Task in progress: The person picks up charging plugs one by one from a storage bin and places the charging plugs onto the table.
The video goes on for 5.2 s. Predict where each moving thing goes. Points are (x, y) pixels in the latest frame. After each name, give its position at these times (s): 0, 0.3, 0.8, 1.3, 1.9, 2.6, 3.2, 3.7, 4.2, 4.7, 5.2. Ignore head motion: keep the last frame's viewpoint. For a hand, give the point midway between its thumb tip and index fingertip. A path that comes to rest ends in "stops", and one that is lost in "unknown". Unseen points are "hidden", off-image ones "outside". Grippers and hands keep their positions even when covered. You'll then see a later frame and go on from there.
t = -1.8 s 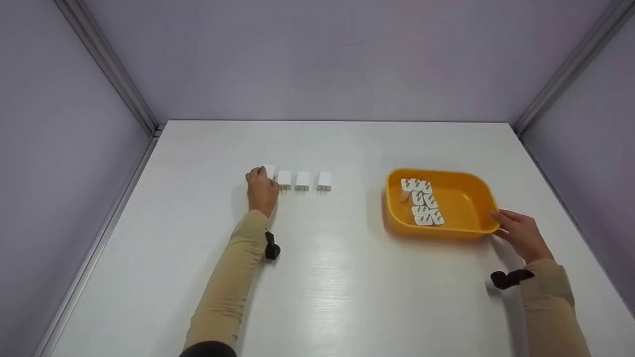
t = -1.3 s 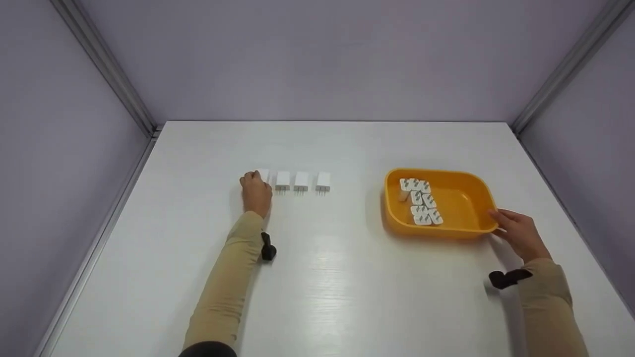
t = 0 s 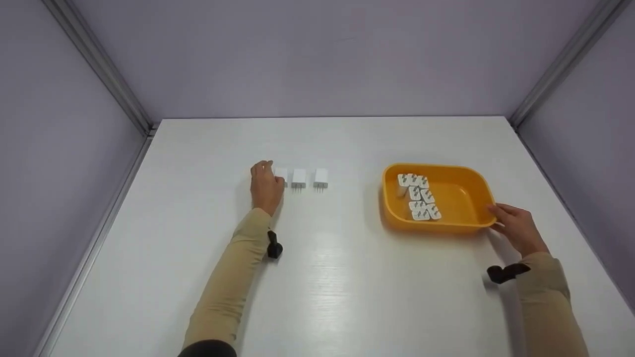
left hand: (276, 169) (289, 169) (322, 173) (365, 181) (407, 201) (411, 204) (416, 206) stops

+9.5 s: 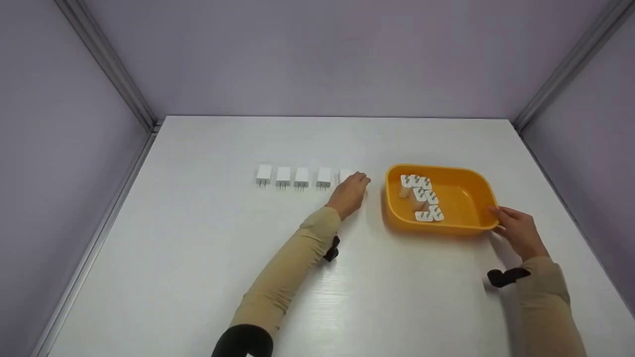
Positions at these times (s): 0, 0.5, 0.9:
left hand: (365, 183) (380, 184) unknown

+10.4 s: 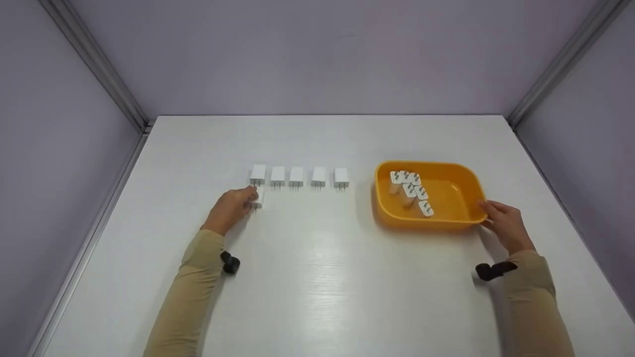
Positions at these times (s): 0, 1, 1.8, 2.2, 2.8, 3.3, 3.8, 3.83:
left hand: (256, 200) (304, 198) (361, 208) (386, 216) (410, 217) (425, 207) (432, 208) (432, 208)

